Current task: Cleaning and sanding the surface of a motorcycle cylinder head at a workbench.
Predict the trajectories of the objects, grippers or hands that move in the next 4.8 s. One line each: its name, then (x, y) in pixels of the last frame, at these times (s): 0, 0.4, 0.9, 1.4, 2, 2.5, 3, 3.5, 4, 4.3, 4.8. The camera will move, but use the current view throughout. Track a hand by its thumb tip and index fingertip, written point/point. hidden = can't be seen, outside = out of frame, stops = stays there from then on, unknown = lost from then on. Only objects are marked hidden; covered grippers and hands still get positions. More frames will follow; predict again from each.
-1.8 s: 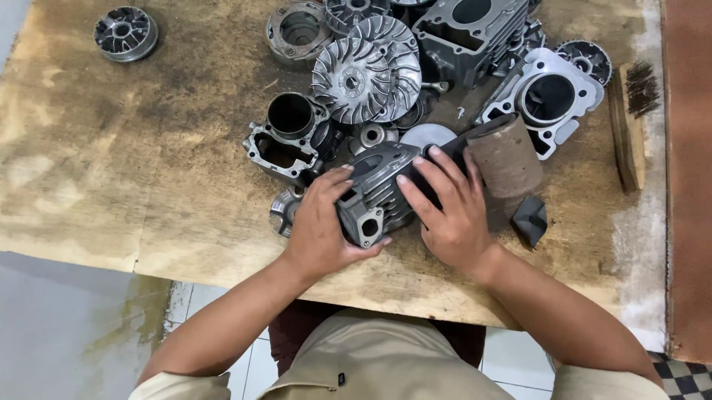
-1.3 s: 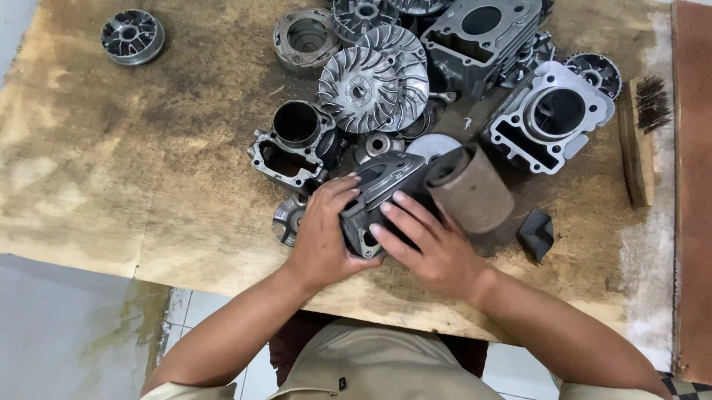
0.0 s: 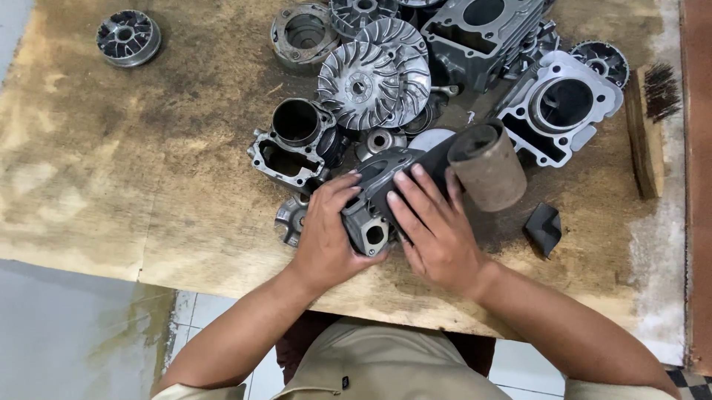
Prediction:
partly unrolled sandpaper roll: (469, 169) (477, 181) (463, 193) (485, 183) (473, 196) (477, 196) (476, 193) (499, 180) (499, 188) (498, 195) (482, 208)
right hand: (401, 229)/(387, 192) (399, 229)/(387, 193) (398, 245)/(373, 211) (411, 231)/(392, 193) (406, 246)/(381, 215) (408, 242)/(383, 211) (414, 245)/(387, 212) (428, 222)/(410, 187) (433, 236)/(417, 195) (424, 238)/(407, 198) (419, 244)/(398, 213)

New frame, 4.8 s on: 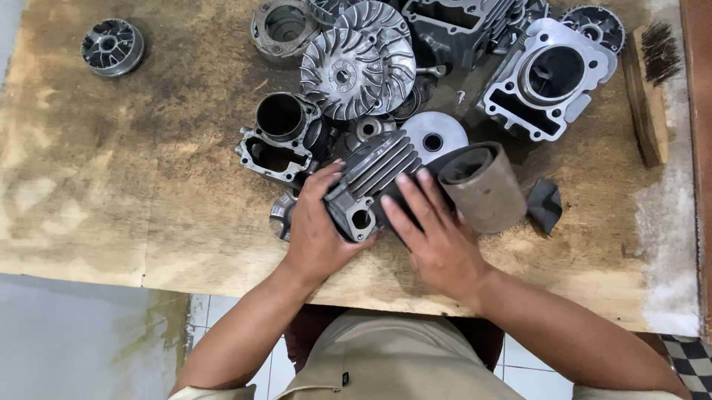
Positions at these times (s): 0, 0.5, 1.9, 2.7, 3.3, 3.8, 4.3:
partly unrolled sandpaper roll: (469, 189) (485, 183) (502, 174) (468, 185) (474, 180) (487, 179) (475, 192)
right hand: (409, 230)/(384, 200) (409, 226)/(396, 185) (425, 210)/(415, 168) (411, 216)/(388, 191) (400, 227)/(380, 203) (408, 226)/(390, 188) (400, 232)/(379, 203)

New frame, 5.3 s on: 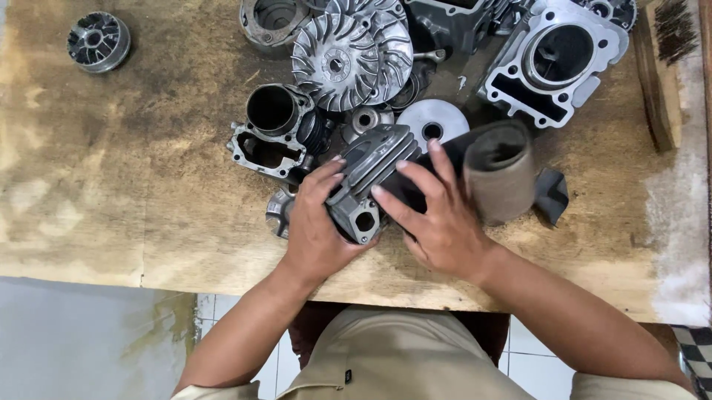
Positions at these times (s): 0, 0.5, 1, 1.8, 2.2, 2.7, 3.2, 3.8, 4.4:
partly unrolled sandpaper roll: (485, 172) (495, 167) (493, 171) (484, 188) (508, 183) (488, 195) (506, 191) (497, 204) (498, 208)
right hand: (402, 211)/(374, 193) (405, 195)/(387, 168) (395, 214)/(369, 190) (398, 208)/(377, 180) (403, 200)/(387, 165) (390, 228)/(369, 196) (404, 212)/(390, 175) (399, 226)/(382, 193) (400, 234)/(378, 200)

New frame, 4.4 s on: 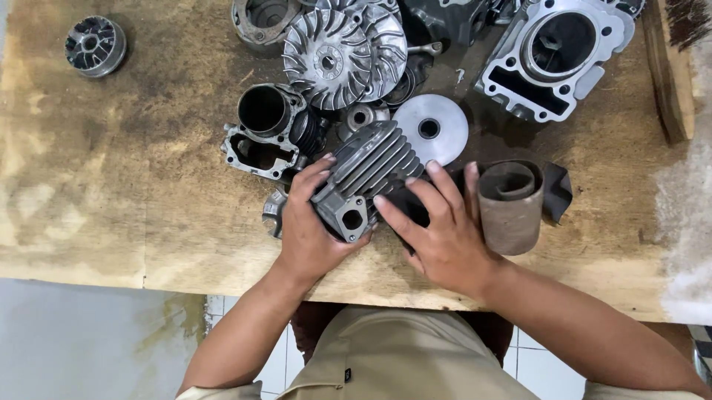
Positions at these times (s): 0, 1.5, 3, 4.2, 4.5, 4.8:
partly unrolled sandpaper roll: (500, 206) (503, 206) (504, 204) (511, 199) (513, 198) (521, 197)
right hand: (399, 233)/(375, 199) (395, 224)/(380, 191) (392, 221)/(374, 189) (407, 213)/(386, 179) (408, 207)/(390, 171) (416, 199)/(406, 159)

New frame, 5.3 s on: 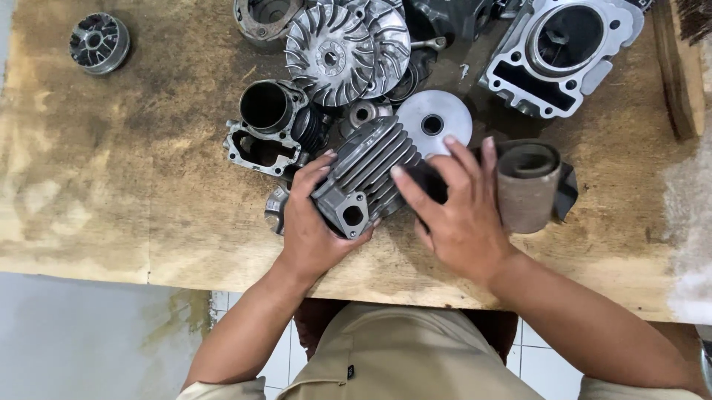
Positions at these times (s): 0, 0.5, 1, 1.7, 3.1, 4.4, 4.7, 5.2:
partly unrolled sandpaper roll: (515, 186) (524, 159) (522, 174) (522, 162) (500, 172) (498, 163) (502, 168) (513, 172)
left hand: (377, 215)/(326, 171) (377, 215)/(329, 173) (379, 217)/(334, 174) (379, 221)/(338, 178) (393, 229)/(352, 188) (379, 228)/(337, 175) (375, 226)/(331, 172) (375, 220)/(325, 169)
right hand: (416, 202)/(395, 171) (426, 175)/(405, 147) (419, 187)/(396, 162) (413, 186)/(396, 155) (384, 222)/(368, 188) (417, 206)/(377, 194) (415, 201)/(375, 195) (439, 185)/(390, 176)

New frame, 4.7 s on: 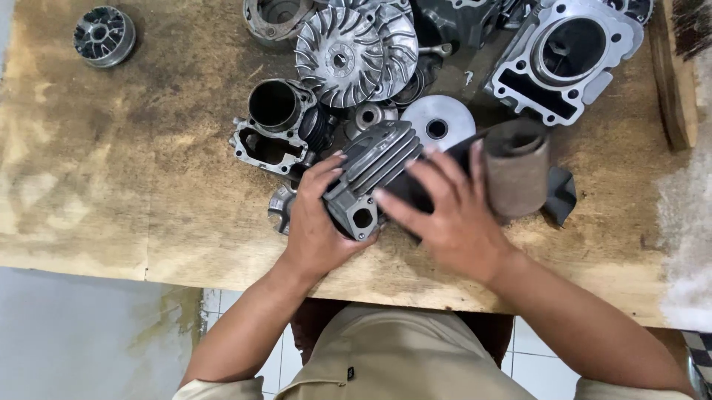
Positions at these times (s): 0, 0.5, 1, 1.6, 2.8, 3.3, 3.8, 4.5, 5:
partly unrolled sandpaper roll: (503, 170) (513, 174) (504, 170) (514, 164) (532, 156) (533, 147) (544, 145) (537, 157) (538, 177)
left hand: (377, 225)/(338, 169) (377, 219)/(331, 167) (376, 220)/(334, 167) (378, 219)/(334, 166) (383, 217)/(337, 160) (378, 215)/(336, 156) (379, 215)/(335, 157) stops
right hand: (417, 202)/(379, 193) (440, 187)/(394, 176) (422, 216)/(390, 196) (433, 196)/(394, 187) (464, 186)/(422, 166) (454, 195)/(408, 175) (470, 181)/(423, 158) (466, 193)/(414, 175) (460, 187)/(418, 154)

